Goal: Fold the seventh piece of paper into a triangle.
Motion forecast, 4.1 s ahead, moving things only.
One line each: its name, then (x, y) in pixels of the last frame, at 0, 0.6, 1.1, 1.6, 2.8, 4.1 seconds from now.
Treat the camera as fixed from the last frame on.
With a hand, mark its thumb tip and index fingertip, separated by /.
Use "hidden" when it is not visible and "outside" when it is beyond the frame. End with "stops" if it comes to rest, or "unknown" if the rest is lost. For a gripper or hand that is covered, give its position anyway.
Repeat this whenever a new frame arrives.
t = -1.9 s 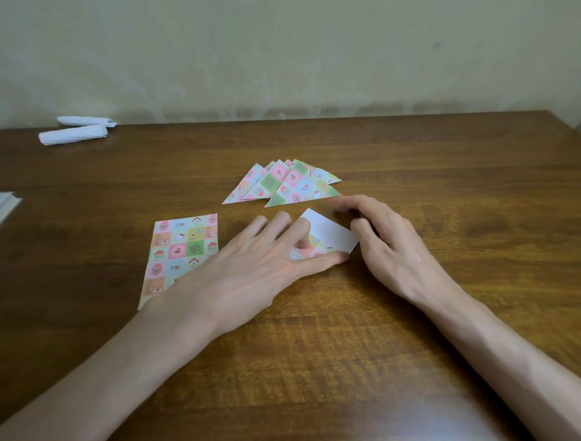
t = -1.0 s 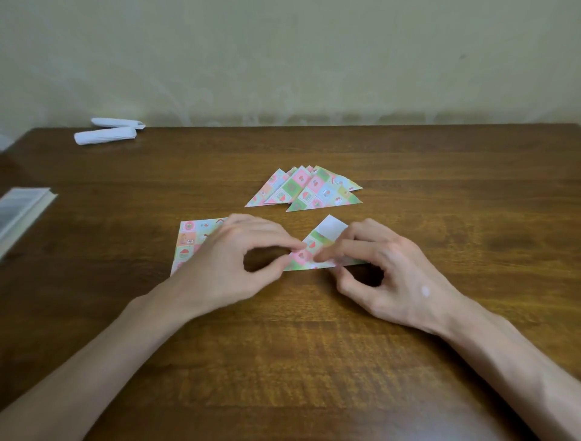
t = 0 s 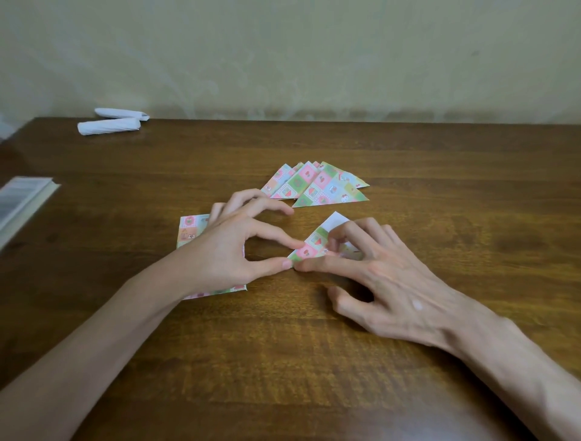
patterned origami sheet with white back: (325, 240) (326, 239) (334, 241) (336, 238) (336, 252) (315, 249)
left hand: (297, 266)/(307, 250) (296, 263)/(308, 247) (301, 264)/(306, 250) (317, 262)/(320, 242) (306, 256)/(315, 249) (313, 275)/(322, 249)
right hand: (331, 289)/(299, 261) (331, 284)/(301, 263) (337, 246)/(330, 212) (336, 250)/(345, 187) (357, 245)/(348, 217) (325, 280)/(320, 260)

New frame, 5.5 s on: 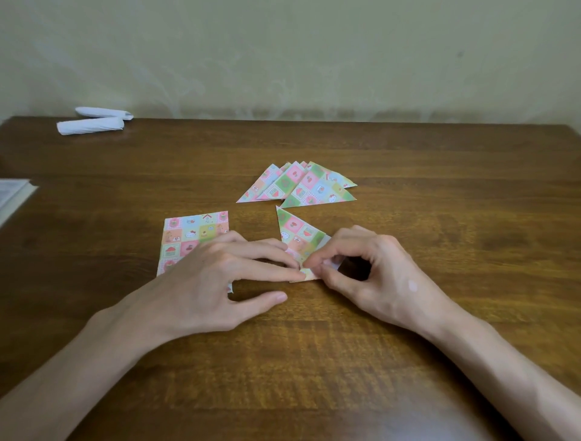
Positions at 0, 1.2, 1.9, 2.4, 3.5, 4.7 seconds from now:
left hand: (285, 295)/(305, 275) (285, 292)/(305, 277) (273, 287)/(298, 258) (276, 291)/(303, 280) (281, 304)/(307, 277) (316, 272)/(316, 245)
right hand: (320, 272)/(308, 272) (323, 277)/(309, 268) (324, 278)/(308, 268) (324, 279)/(308, 268) (312, 274)/(306, 220) (322, 267)/(319, 204)

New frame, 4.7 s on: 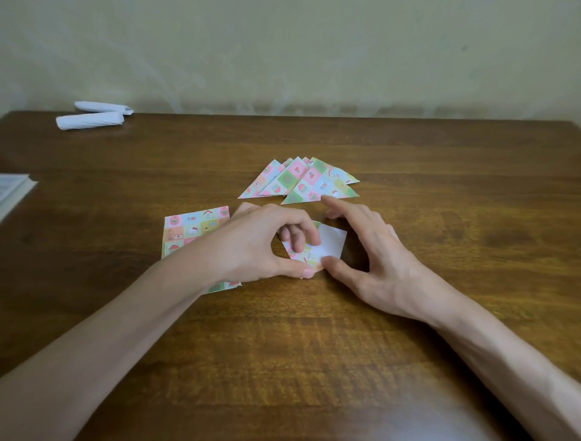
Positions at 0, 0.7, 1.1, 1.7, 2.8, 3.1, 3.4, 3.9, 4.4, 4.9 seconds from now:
patterned origami sheet with white back: (315, 246) (315, 246) (314, 245) (314, 244) (313, 241) (313, 241) (313, 243) (305, 233) (318, 252) (299, 273)
folded patterned paper triangle: (318, 185) (318, 185) (318, 185) (318, 185) (318, 185) (318, 185) (318, 185) (321, 185) (342, 190) (340, 191)
left hand: (319, 268)/(318, 241) (318, 271)/(319, 239) (316, 274)/(321, 231) (308, 267)/(319, 229) (315, 271)/(325, 223) (313, 271)/(325, 221) (310, 271)/(323, 221) (316, 252)/(306, 204) (312, 279)/(324, 201) (322, 282)/(315, 191)
right hand: (325, 263)/(321, 200) (340, 260)/(327, 196) (314, 269)/(320, 197) (315, 268)/(320, 197) (324, 263)/(327, 194) (317, 267)/(324, 194) (331, 261)/(329, 195) (325, 260)/(317, 214) (332, 261)/(320, 219) (316, 287)/(320, 229)

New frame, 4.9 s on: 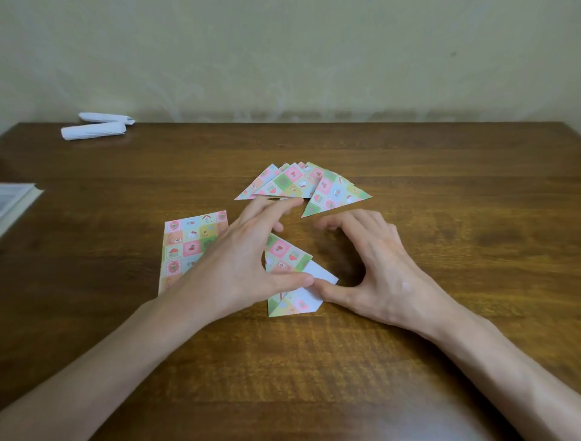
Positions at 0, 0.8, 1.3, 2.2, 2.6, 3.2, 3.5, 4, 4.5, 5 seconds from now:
patterned origami sheet with white back: (294, 274) (294, 262) (303, 257) (304, 247) stops
left hand: (316, 282)/(309, 194) (268, 241)/(310, 200) (296, 305)/(305, 269) (282, 279)/(282, 276) (281, 274)/(281, 273) (293, 271)/(284, 275) (290, 265)/(279, 275) (293, 259)/(276, 274) (296, 258)/(277, 271) (294, 256)/(277, 266)
right hand: (311, 287)/(314, 231) (317, 286)/(300, 284) (304, 303)/(299, 283) (313, 285)/(311, 282) (315, 286)/(313, 281) (311, 251)/(314, 260) (305, 246)/(311, 253) (304, 246)/(310, 249) (315, 255)/(315, 256) (313, 254)/(313, 256)

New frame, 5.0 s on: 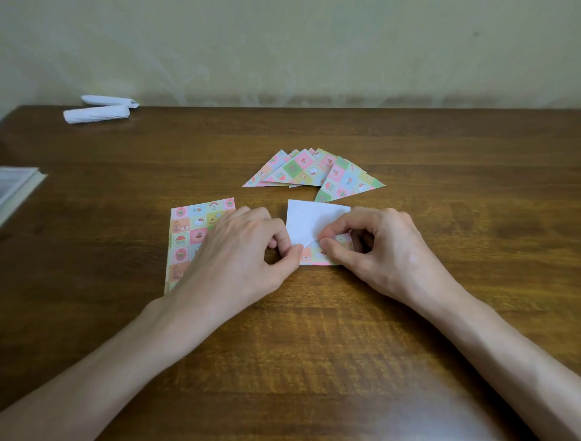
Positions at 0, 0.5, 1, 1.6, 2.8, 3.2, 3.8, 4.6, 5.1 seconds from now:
left hand: (305, 245)/(287, 256) (287, 238)/(283, 232) (288, 278)/(307, 256) (280, 283)/(305, 266) (253, 270)/(297, 268) (263, 273)/(304, 266) (243, 281)/(298, 272) (245, 275)/(308, 263) (264, 271)/(307, 267)
right hand: (325, 243)/(325, 246) (325, 244)/(319, 244) (325, 244)/(320, 243) (326, 246)/(320, 244) (329, 260)/(321, 250) (330, 261)/(318, 250) (330, 262)/(325, 252) (329, 263)/(320, 253) (325, 273)/(310, 262)

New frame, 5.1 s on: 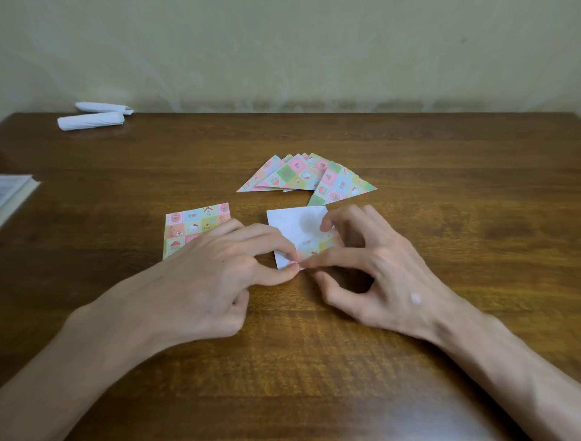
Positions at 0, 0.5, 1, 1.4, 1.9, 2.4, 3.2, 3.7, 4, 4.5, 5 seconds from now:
left hand: (258, 275)/(301, 271) (264, 277)/(300, 271) (298, 268)/(300, 257) (297, 268)/(295, 225) (294, 270)/(288, 209) (295, 273)/(294, 237) (294, 269)/(303, 257) (293, 271)/(302, 254) (295, 271)/(302, 254) (298, 267)/(302, 252) (304, 267)/(302, 251)
right hand: (318, 276)/(303, 265) (314, 279)/(308, 281) (302, 272)/(308, 272) (295, 268)/(304, 242) (295, 266)/(299, 215) (303, 249)/(306, 233) (311, 248)/(320, 243) (310, 245)/(318, 242) (308, 247)/(314, 234) (297, 265)/(305, 225) (314, 262)/(313, 211)

